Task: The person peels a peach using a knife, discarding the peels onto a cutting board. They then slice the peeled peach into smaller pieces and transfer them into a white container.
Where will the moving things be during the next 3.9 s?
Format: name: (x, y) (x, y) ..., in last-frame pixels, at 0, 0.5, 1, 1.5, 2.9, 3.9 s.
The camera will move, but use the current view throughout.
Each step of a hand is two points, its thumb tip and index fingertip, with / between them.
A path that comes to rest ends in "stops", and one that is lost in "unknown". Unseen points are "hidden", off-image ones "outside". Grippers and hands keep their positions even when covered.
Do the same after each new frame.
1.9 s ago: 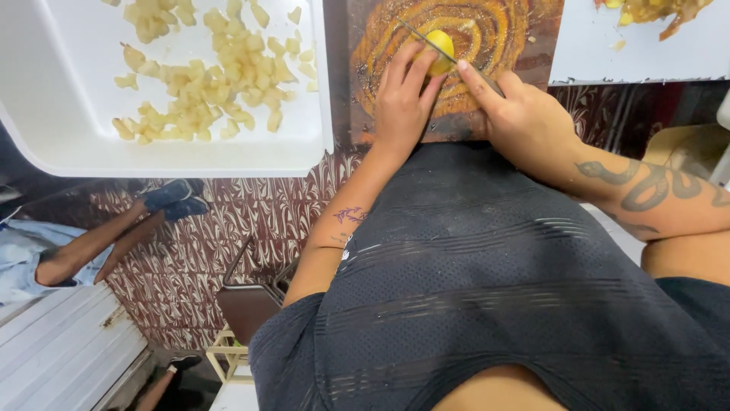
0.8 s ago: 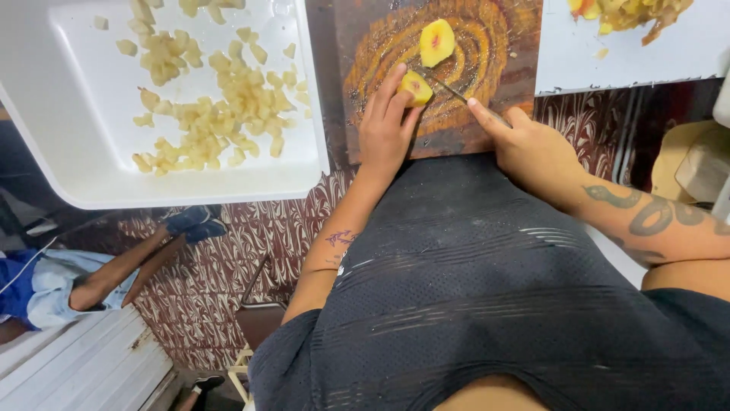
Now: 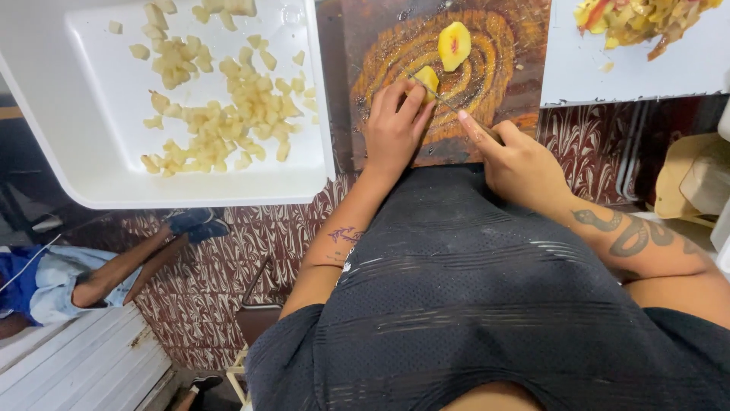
kitchen knife: (454, 111) (442, 91) (448, 95) (434, 89) (448, 96) (467, 84)
right hand: (494, 148)/(464, 123) (492, 134)/(471, 119) (493, 127)/(462, 107) (494, 131)/(476, 116) (490, 138)/(457, 102) (506, 122)/(472, 88)

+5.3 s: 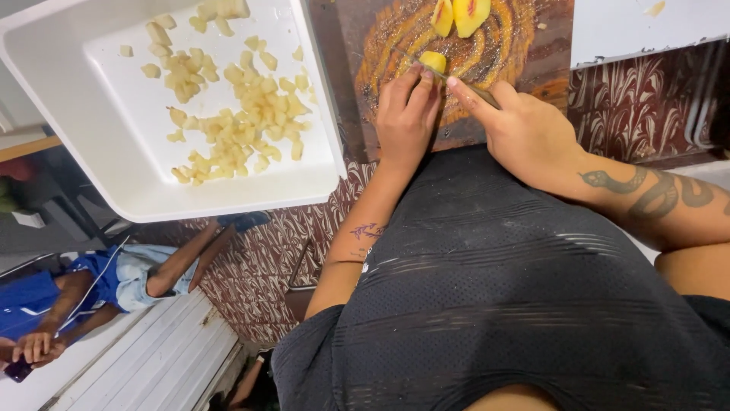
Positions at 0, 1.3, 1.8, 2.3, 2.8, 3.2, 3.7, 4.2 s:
kitchen knife: (447, 79) (458, 79) (480, 71) (459, 97) (449, 94) (429, 82) (447, 94) (451, 93)
peeled peach: (430, 67) (431, 68) (428, 79) (420, 82) hidden hidden hidden hidden
red-centered peach slice: hidden (435, 54) (443, 27) stops
left hand: (441, 87)/(430, 71) (437, 84)/(430, 76) (429, 91)/(424, 79) stops
right hand: (495, 118)/(451, 84) (500, 121)/(462, 83) (517, 112)/(492, 72) (500, 134)/(467, 103) (493, 130)/(454, 104) (482, 118)/(438, 95) (487, 131)/(454, 100) (490, 130)/(457, 98)

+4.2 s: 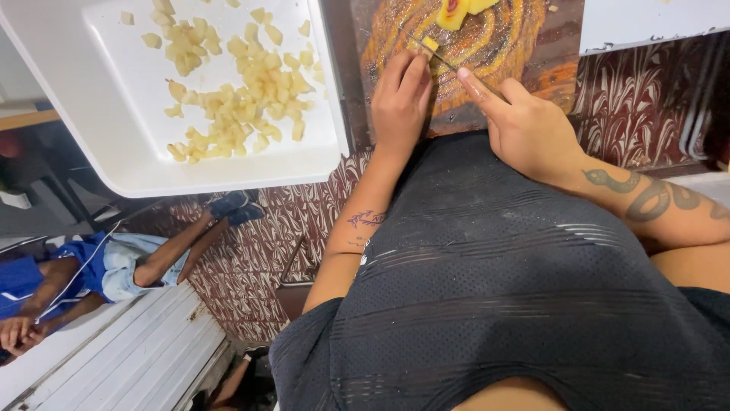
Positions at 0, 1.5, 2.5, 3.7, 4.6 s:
kitchen knife: (456, 70) (460, 70) (428, 29) (452, 72) (428, 73)
peeled peach: hidden hidden (423, 47) (404, 72) (402, 82)
left hand: (428, 71)/(424, 58) (426, 65)/(423, 53) (426, 61)/(421, 58) (392, 71)/(388, 61) (414, 81)/(402, 73)
right hand: (494, 110)/(462, 74) (499, 112)/(465, 77) (468, 75)/(440, 32) (487, 114)/(463, 76) (479, 105)/(434, 82)

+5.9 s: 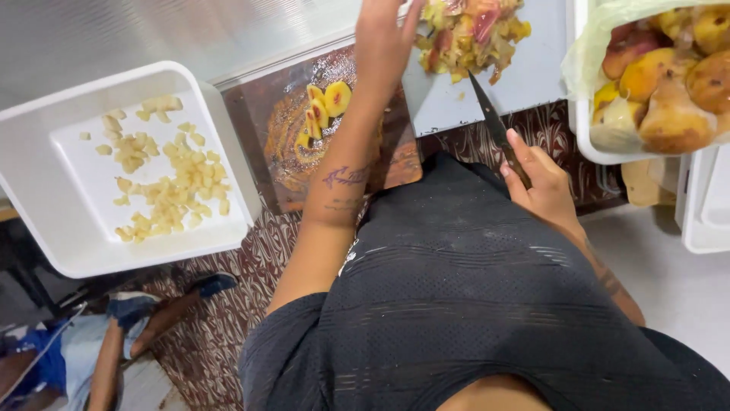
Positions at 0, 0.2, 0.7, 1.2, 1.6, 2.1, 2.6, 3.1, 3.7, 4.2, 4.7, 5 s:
kitchen knife: (498, 128) (494, 115) (442, 129) (414, 140) (395, 143) (365, 158) (366, 153) (362, 154) (365, 153) (362, 157) (363, 157) (395, 144)
small peach wedge: (303, 139) (308, 141) (318, 146) (344, 156) (342, 155) (343, 150) (344, 147) (343, 147) (341, 141) (338, 152) (326, 153) hidden
right hand: (506, 169)/(512, 134) (506, 151)/(507, 116) (472, 152)/(453, 127) (452, 158)/(427, 137) (435, 160)/(407, 140) (409, 169)/(373, 156) (416, 171)/(374, 153) (404, 166)/(372, 154) (401, 167)/(370, 143) (406, 166)/(371, 155) (416, 170)/(374, 154) (441, 166)/(408, 141)

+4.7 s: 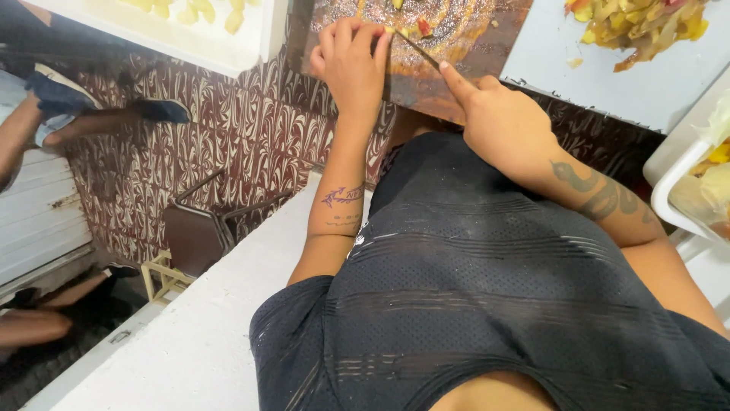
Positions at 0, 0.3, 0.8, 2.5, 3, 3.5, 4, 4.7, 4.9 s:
kitchen knife: (432, 60) (482, 66) (475, 63) (475, 76) (498, 86) (500, 80) (513, 73) (459, 70) (453, 66)
thin peach strip: outside outside outside outside outside outside outside (419, 36) (420, 38)
small peach wedge: (390, 30) hidden hidden hidden hidden hidden (364, 17) (355, 21) (355, 21)
left hand: (390, 35)/(383, 33) (406, 36)/(417, 13) (441, 54)/(429, 43) (407, 33)/(409, 28) (382, 42)/(396, 24) outside (396, 45)/(398, 40) (419, 49)/(414, 39) (416, 52)/(414, 43)
right hand: (479, 112)/(446, 65) (514, 122)/(496, 72) (499, 113)/(485, 68) (517, 111)/(472, 90) (536, 133)/(506, 100) (539, 130)/(509, 97) (539, 130)/(528, 87) (487, 118)/(472, 76) (485, 116)/(463, 72)

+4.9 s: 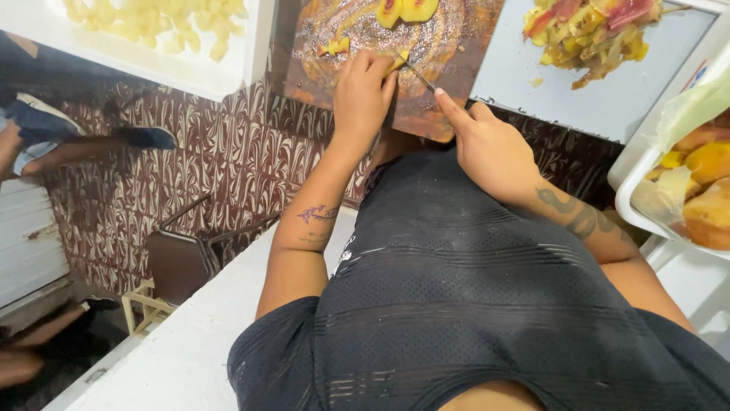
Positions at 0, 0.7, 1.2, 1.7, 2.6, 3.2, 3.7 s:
kitchen knife: (429, 85) (421, 91) (418, 79) (423, 76) (412, 89) stops
thin peach strip: (398, 60) (391, 67) (409, 48) (403, 55) (387, 66) (381, 67) (386, 62)
left hand: (395, 73)/(392, 65) (395, 77)/(386, 66) (405, 65)/(402, 54) (403, 67)/(395, 55) (390, 75)/(383, 68) (379, 76)/(372, 70) (388, 74)/(380, 67)
right hand: (461, 130)/(439, 90) (458, 132)/(432, 95) (467, 126)/(437, 85) (468, 122)/(437, 81) (448, 129)/(424, 93) stops

